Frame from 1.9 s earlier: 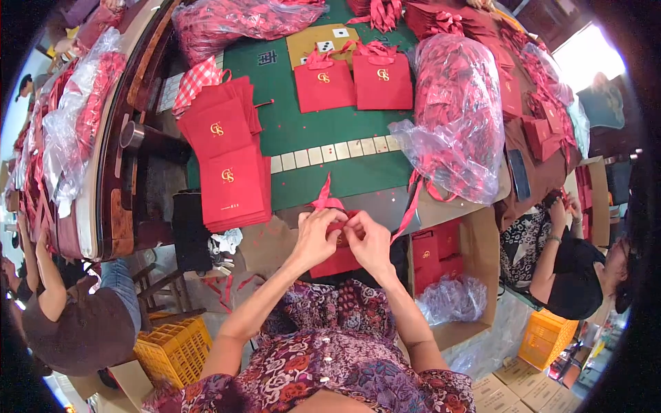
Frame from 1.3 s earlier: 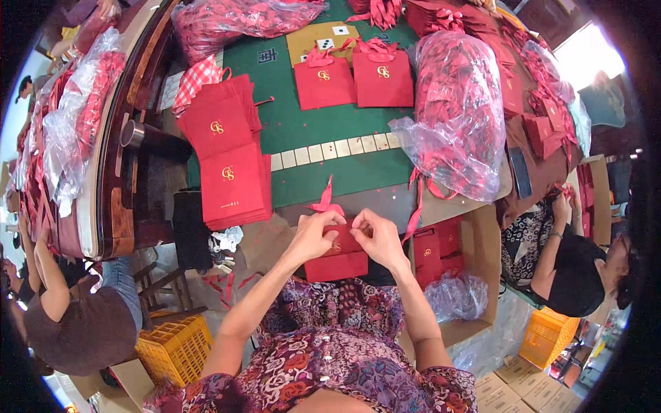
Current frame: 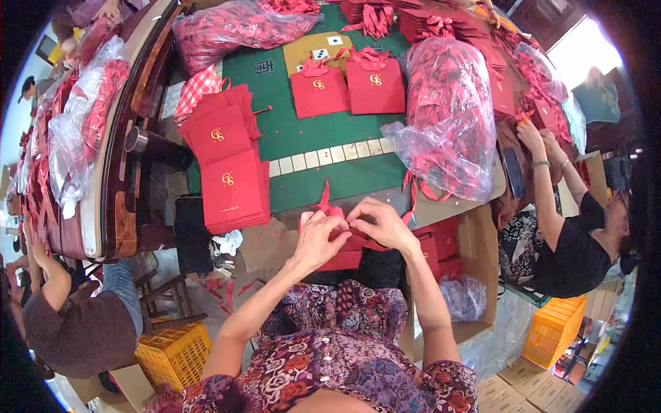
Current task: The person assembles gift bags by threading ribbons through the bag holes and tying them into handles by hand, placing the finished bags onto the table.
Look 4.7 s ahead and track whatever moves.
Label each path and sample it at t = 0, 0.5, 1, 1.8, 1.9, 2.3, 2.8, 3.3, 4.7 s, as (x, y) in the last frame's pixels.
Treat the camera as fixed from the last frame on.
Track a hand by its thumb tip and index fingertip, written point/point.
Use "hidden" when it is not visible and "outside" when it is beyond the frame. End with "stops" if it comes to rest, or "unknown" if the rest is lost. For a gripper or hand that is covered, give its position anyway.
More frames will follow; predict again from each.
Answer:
red paper gift bag with gold logo: (335, 244) (330, 240) (331, 232) (329, 226) (329, 226) (329, 226) (326, 228) (326, 234) (335, 243)
red satin ribbon: (377, 246) (370, 243) (355, 215) (355, 237) (351, 235) (350, 209) (366, 208) (367, 217) (356, 246)
left hand: (348, 235)/(343, 229) (344, 236)/(345, 232) (343, 214)/(337, 209) (349, 249)/(350, 242) (339, 246)/(337, 242) (321, 236)/(323, 231) (305, 212)/(308, 194) (311, 218)/(313, 205) (329, 225)/(325, 221)
right hand: (354, 223)/(352, 219) (349, 226)/(347, 224) (372, 218)/(373, 208) (362, 209)/(362, 206) (365, 210)/(366, 207) (340, 234)/(347, 213) (331, 218)/(334, 214) (326, 217)/(332, 216) (330, 208)/(330, 209)

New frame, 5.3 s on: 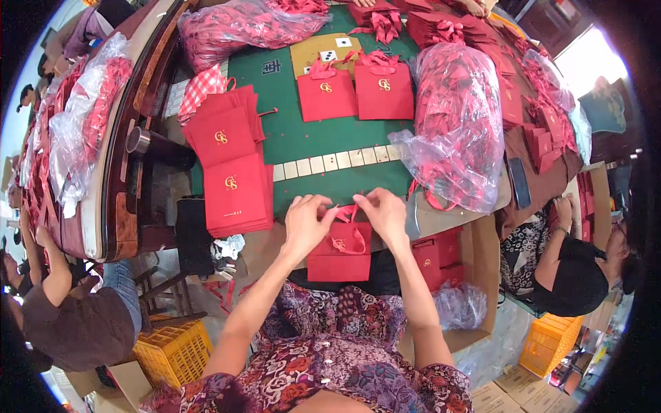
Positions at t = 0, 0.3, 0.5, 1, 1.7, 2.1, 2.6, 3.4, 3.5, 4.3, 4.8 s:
red paper gift bag with gold logo: (340, 252) (337, 250) (337, 249) (338, 248) (337, 245) (314, 128) (322, 95) stops
red paper gift bag with gold logo: (234, 191) (234, 191) (234, 191) (234, 191) (234, 191) (234, 191) (234, 191) (236, 198) (239, 202) (332, 240) (333, 244)
red satin ribbon: (353, 249) (354, 248) (355, 251) (356, 250) (345, 215) (305, 99) (316, 71) stops
red satin ribbon: hidden hidden hidden hidden hidden hidden hidden hidden (412, 185) (394, 209) (398, 203)
left hand: (335, 210)/(328, 206) (332, 207)/(330, 207) (337, 207)/(339, 208) (340, 207)/(339, 207) (329, 237)/(319, 210) (304, 131)/(278, 109) (315, 96)/(291, 80) (271, 230)/(257, 191) (266, 231)/(262, 197) (342, 245)/(339, 219) (340, 234)/(336, 212)
right hand: (359, 197)/(370, 201) (352, 201)/(355, 200) (345, 208)/(346, 207) (346, 206)/(345, 204) (380, 189)/(381, 183) (384, 207)/(388, 201) (384, 208)/(387, 202) (408, 202)/(408, 189) (405, 198)/(408, 189) (361, 247)/(364, 243) (354, 224)/(358, 222)

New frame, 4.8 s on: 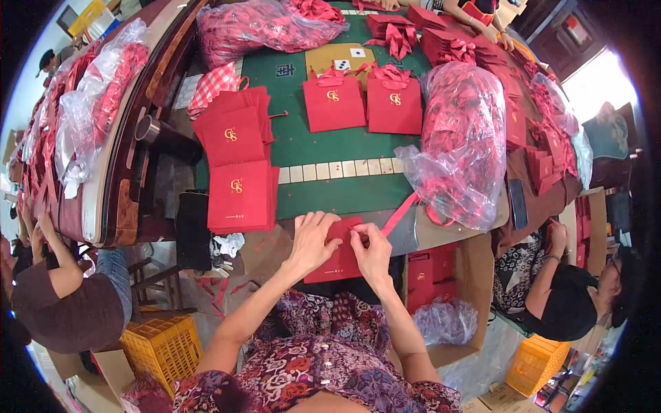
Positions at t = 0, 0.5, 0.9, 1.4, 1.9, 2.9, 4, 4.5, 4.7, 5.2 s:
red satin ribbon: (399, 215) (400, 214) (396, 215) (400, 210) (400, 213) (354, 246) (367, 229) (367, 234) (370, 231) (371, 236)
left hand: (339, 241)/(337, 219) (338, 237)/(345, 224) (341, 241)/(341, 229) (346, 247)/(343, 241) (349, 252)/(348, 246) (340, 221)/(335, 214) (338, 258)/(349, 253) (325, 245)/(323, 234) (315, 232)/(311, 212) (316, 233)/(315, 219)
right hand: (354, 233)/(358, 230) (352, 230)/(357, 230) (348, 233)/(351, 231) (357, 233)/(355, 230) (351, 240)/(349, 239) (365, 254)/(367, 254) (342, 275)/(339, 266) (347, 278)/(347, 268) (336, 257)/(338, 247) (327, 230)/(333, 229)

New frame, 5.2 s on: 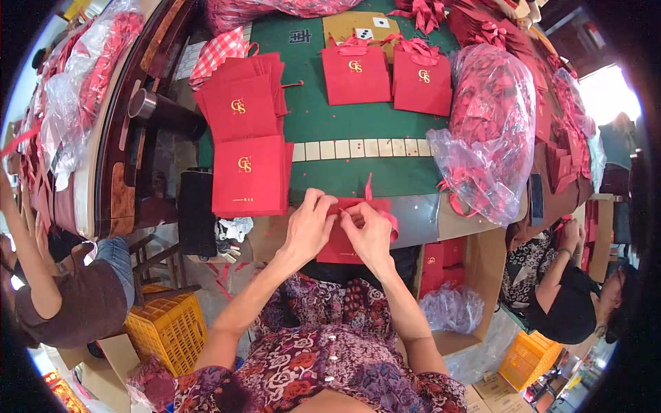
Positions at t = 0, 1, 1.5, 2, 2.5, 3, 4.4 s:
red paper gift bag with gold logo: (345, 231) (356, 233) (358, 242) (354, 246) (351, 249) (355, 244) (348, 252)
red satin ribbon: (391, 223) (399, 218) (385, 255) (379, 256) (373, 249) (377, 245) (365, 226)
left hand: (333, 216)/(332, 201) (344, 216)/(339, 208) (351, 223)/(351, 218) (352, 223)/(350, 219) (352, 201)/(345, 195) (364, 200)/(359, 198) (334, 254)/(332, 221)
right hand: (345, 214)/(351, 213) (352, 221)/(356, 213) (360, 212)/(359, 211) (352, 208)/(351, 209) (376, 198)/(387, 200) (374, 198)/(374, 195) (408, 182)/(406, 177)

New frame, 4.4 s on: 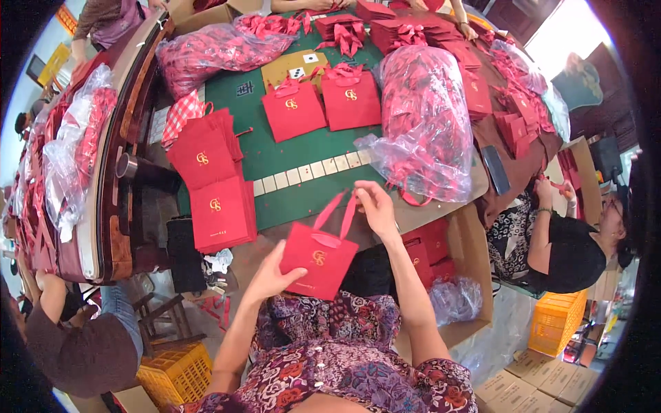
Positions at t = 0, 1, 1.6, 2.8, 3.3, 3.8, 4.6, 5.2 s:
red paper gift bag with gold logo: (316, 262) (324, 248) (322, 255) (314, 258) (317, 257) (316, 242) (322, 239) (322, 239)
red satin ribbon: (328, 237) (344, 203) (329, 204) (336, 213) (333, 212) (324, 193) (333, 190) (333, 190)
red satin ribbon: hidden (371, 213) (386, 213) (388, 210) (385, 211) (347, 233) (338, 259) (356, 228)
left hand: (305, 267)/(298, 239) (325, 237)/(329, 213) (324, 242)/(325, 227) (329, 250)/(329, 245) (333, 250)/(329, 244) (325, 219)/(318, 213) (322, 279)/(324, 278) (309, 251)/(305, 237)
right hand: (360, 191)/(358, 187) (339, 264)/(334, 259) (337, 236)/(340, 235) (336, 239)/(336, 239) (335, 214)/(338, 216) (362, 246)/(361, 241) (351, 229)/(358, 225) (316, 257)/(316, 249)

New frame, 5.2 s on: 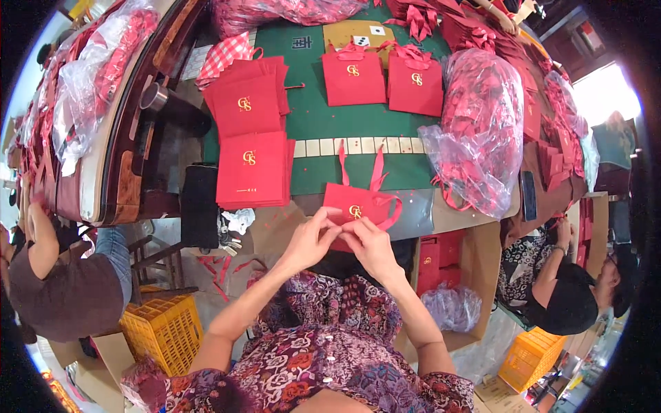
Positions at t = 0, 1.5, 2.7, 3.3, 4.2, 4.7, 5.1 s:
red paper gift bag with gold logo: (355, 218) (344, 241) (347, 224) (341, 227) (348, 221) (352, 236) (351, 240)
red satin ribbon: (377, 171) (369, 186) (362, 177) (357, 181) hidden hidden hidden
red satin ribbon: (393, 216) (350, 228) (360, 210) (355, 213) (367, 207) (365, 236) (365, 240)
left hand: (338, 228)/(337, 213) (342, 221)/(336, 214) (326, 193)/(324, 188) (421, 282)/(417, 248) (340, 177)/(335, 170) (350, 194)/(350, 190) (352, 199)/(350, 196)
right hand: (345, 236)/(346, 228) (354, 214)/(356, 209) (437, 125)/(438, 126) (428, 128)/(425, 123) (368, 169)/(377, 170) (360, 200)/(359, 190) (358, 200)/(358, 194)

